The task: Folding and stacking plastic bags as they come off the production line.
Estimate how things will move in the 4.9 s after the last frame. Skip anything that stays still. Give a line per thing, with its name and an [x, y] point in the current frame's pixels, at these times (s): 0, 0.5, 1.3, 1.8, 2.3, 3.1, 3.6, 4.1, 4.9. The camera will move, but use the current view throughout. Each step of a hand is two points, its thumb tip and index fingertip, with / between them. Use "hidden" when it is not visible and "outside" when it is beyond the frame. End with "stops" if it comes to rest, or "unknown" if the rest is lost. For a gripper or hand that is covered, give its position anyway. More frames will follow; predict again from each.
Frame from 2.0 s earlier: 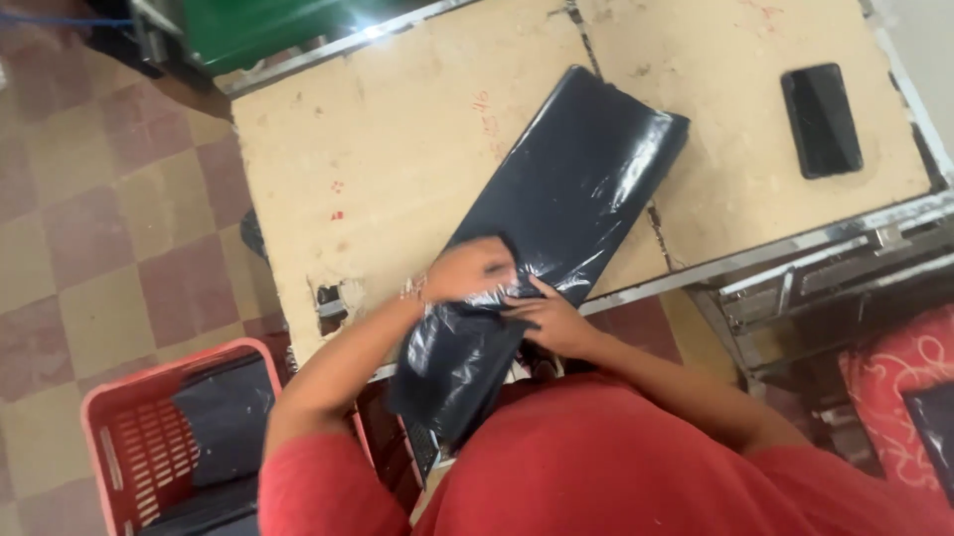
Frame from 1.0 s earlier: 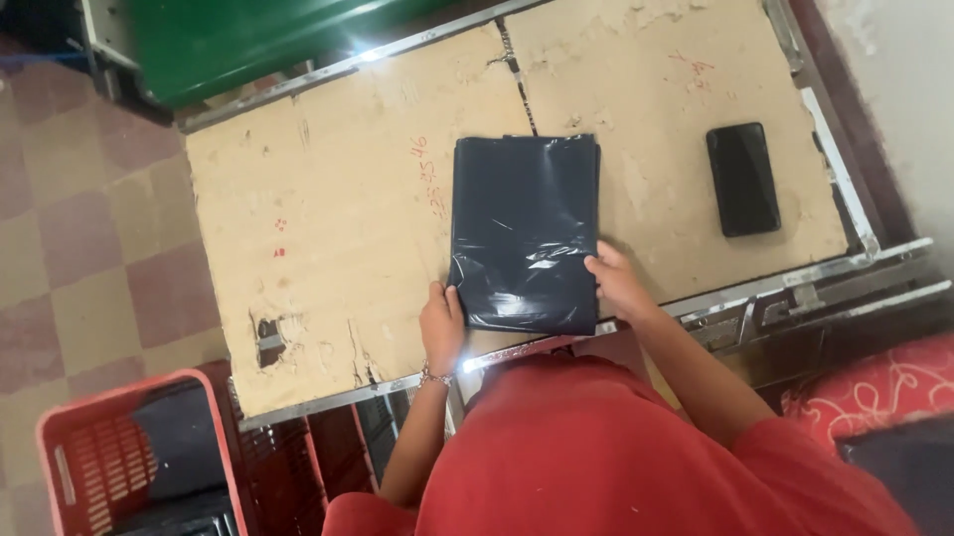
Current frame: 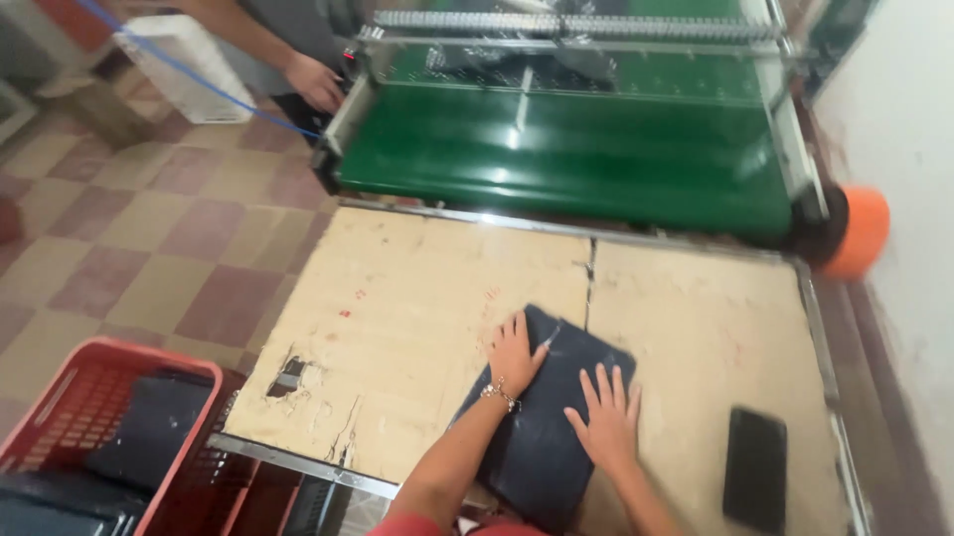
black plastic bag bundle: [549, 417] [549, 429] [37, 366] [78, 417] [132, 432] [144, 427] [154, 427] stops
left hand: [546, 346]/[520, 312] [518, 385]/[518, 364] outside outside [62, 441]/[48, 438] [193, 396]/[153, 379] [78, 366]/[48, 360] [395, 342]/[389, 323] [459, 374]/[458, 359]
right hand: [564, 411]/[581, 372] [609, 374]/[634, 353] [208, 377]/[218, 346] [172, 392]/[147, 386] [212, 406]/[201, 406] [334, 388]/[332, 379] [484, 398]/[484, 387] [595, 390]/[620, 364] [582, 394]/[615, 365]

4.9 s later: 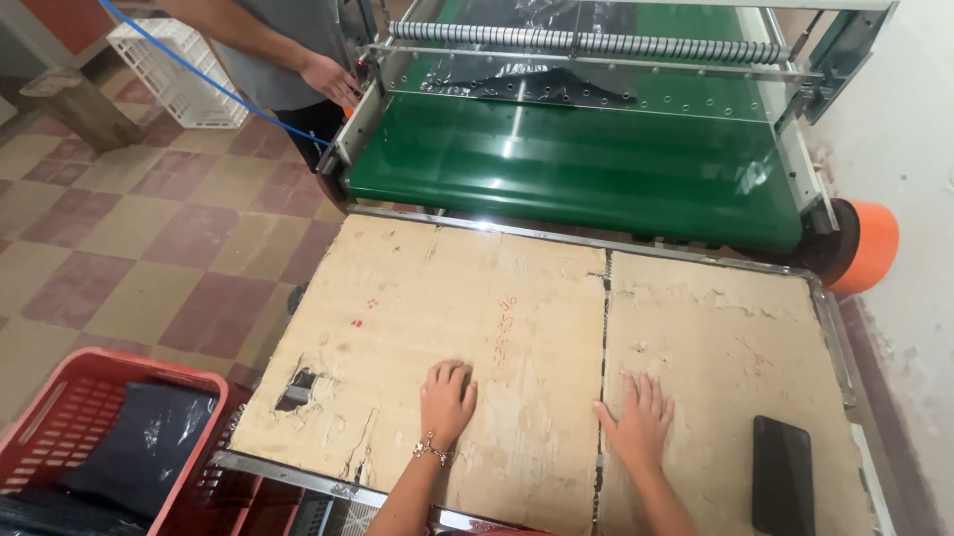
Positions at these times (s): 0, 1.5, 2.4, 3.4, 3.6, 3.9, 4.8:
black plastic bag bundle: [537, 71] [537, 71] [537, 71] [537, 71] [506, 172] [505, 204] [442, 412]
left hand: [474, 384]/[472, 370] [472, 384]/[471, 372] [504, 277]/[503, 276] [501, 220]/[504, 232] [471, 223]/[474, 229] [453, 250]/[460, 251] [361, 207]/[353, 208]
right hand: [595, 404]/[627, 375] [595, 402]/[627, 376] [597, 403]/[628, 375] [597, 407]/[630, 377] [598, 408]/[631, 378] [608, 401]/[636, 372] [706, 532]/outside

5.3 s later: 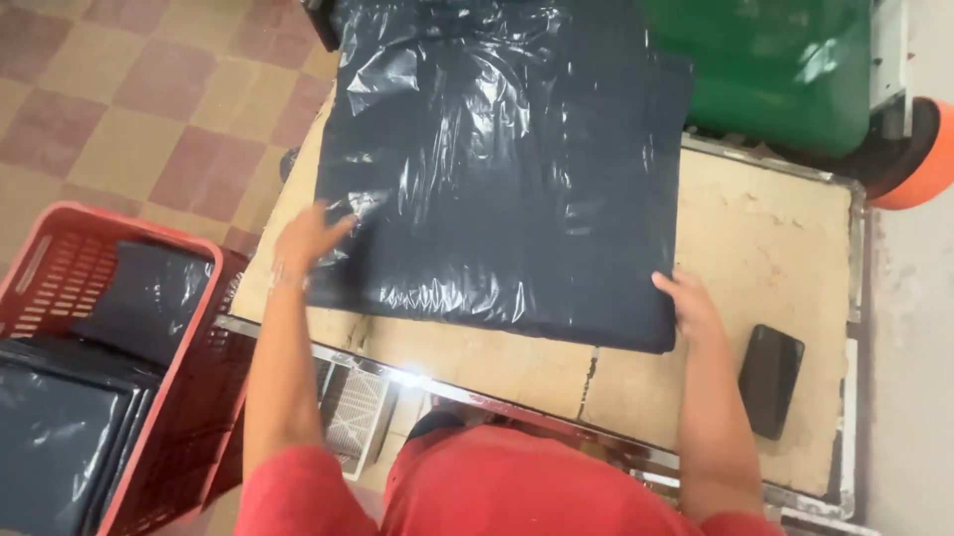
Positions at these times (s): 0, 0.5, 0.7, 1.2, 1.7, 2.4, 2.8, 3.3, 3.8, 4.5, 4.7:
black plastic bag bundle: [499, 171] [443, 186] [418, 195] [357, 226] [347, 229] [336, 247] [383, 215] [468, 109] [498, 111] [471, 108] [469, 82]
left hand: [358, 220]/[331, 212] [316, 264]/[310, 266] [313, 274]/[305, 281] [274, 292]/[275, 298] [331, 318]/[319, 301] [355, 282]/[333, 248] [386, 246]/[367, 211] [442, 163]/[431, 129] [513, 129]/[516, 126] [349, 127]/[340, 123] [354, 118]/[345, 100]
right hand: [647, 269]/[656, 267] [664, 347]/[684, 349] [662, 351]/[674, 366] [643, 386]/[648, 405] [577, 382]/[593, 372] [559, 327]/[595, 305] [540, 271]/[560, 238] [561, 174]/[578, 142] [644, 114]/[669, 105] [662, 242]/[640, 236] [658, 216]/[643, 199]

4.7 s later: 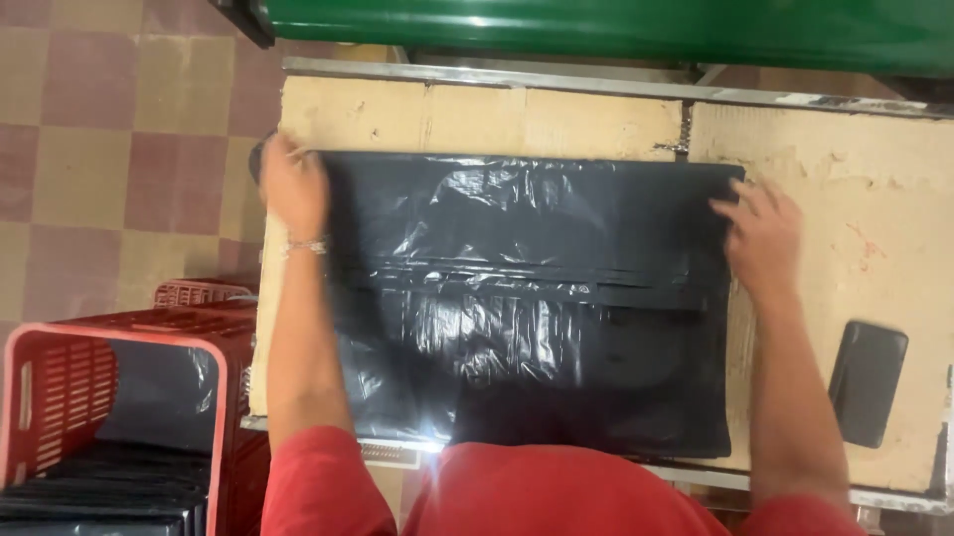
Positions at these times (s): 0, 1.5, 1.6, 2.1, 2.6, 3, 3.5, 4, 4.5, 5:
black plastic bag bundle: [522, 302] [510, 292] [511, 298] [512, 289] [509, 280] [514, 286] [536, 381] [610, 317] [593, 356] [595, 347]
left hand: [322, 159]/[304, 136] [420, 338]/[418, 307] [481, 342]/[483, 304] [466, 279]/[451, 239] [396, 252]/[362, 218] [388, 333]/[395, 314] [504, 430]/[494, 415] [494, 323]/[490, 330] [481, 374]/[470, 391] [548, 320]/[515, 301]
right hand: [726, 222]/[705, 203] [559, 358]/[568, 332] [495, 342]/[502, 306] [584, 279]/[612, 248] [657, 238]/[701, 214] [490, 333]/[503, 289] [492, 455]/[493, 431] [601, 400]/[596, 400] [600, 473]/[600, 456] [616, 459]/[608, 443]

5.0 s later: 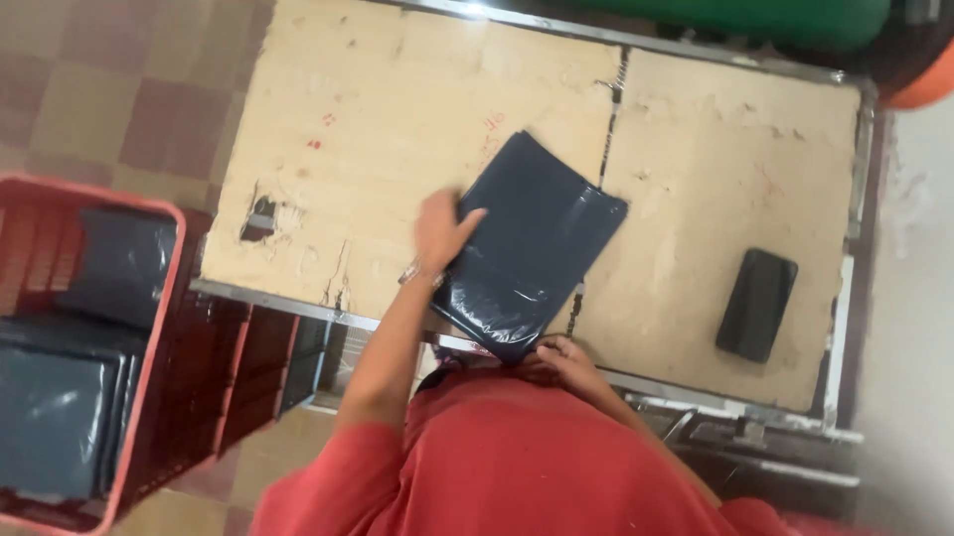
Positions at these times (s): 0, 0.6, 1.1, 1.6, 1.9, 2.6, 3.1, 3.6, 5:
black plastic bag bundle: [525, 246] [393, 212] outside [74, 283] [96, 285] [81, 290] [115, 287] [104, 277] [103, 273]
left hand: [483, 211]/[457, 196] [238, 300]/[225, 282] outside [31, 306]/[24, 310] [64, 308]/[55, 313] [90, 253]/[30, 257] [123, 242]/[69, 242] [97, 247]/[62, 259] [437, 227]/[420, 192]
right hand: [534, 352]/[532, 346] [441, 295]/[450, 273] [70, 253]/[35, 222] [130, 238]/[117, 241] [147, 243]/[139, 246] [173, 283]/[165, 267] [210, 308]/[208, 300] [161, 313]/[171, 306] [550, 261]/[587, 230]

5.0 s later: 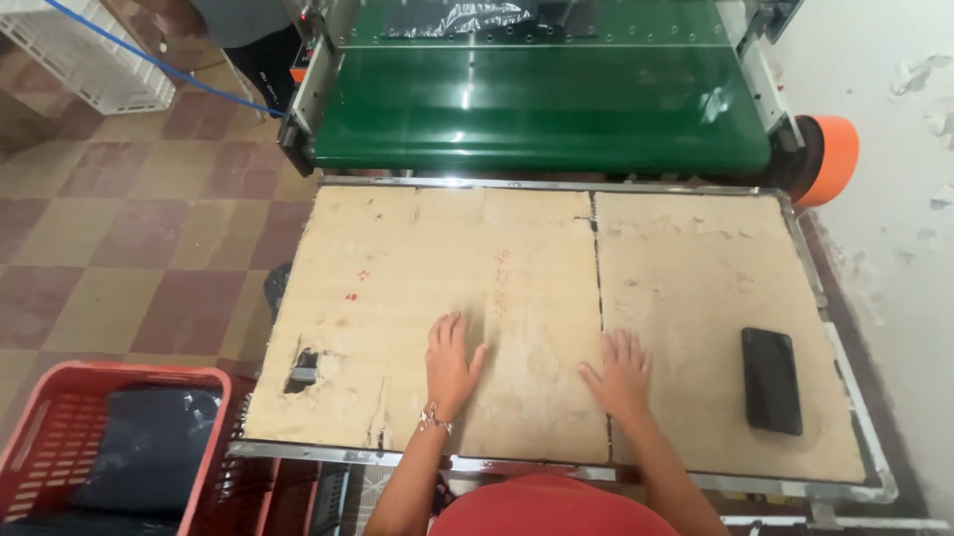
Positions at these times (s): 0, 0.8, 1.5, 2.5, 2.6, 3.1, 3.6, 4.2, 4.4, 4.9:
left hand: [482, 345]/[463, 317] [482, 339]/[470, 322] [470, 355]/[460, 327] [449, 358]/[450, 339] [450, 358]/[449, 338] [452, 358]/[452, 338] [449, 364]/[451, 339] [442, 367]/[445, 346] [439, 370]/[441, 349] [436, 361]/[439, 350]
right hand: [581, 365]/[606, 332] [581, 367]/[601, 332] [581, 366]/[598, 328] [572, 361]/[594, 328] [573, 361]/[595, 328] [571, 360]/[595, 330] [574, 364]/[602, 327] [554, 374]/[581, 340] [553, 376]/[580, 342] [486, 368]/[498, 335]

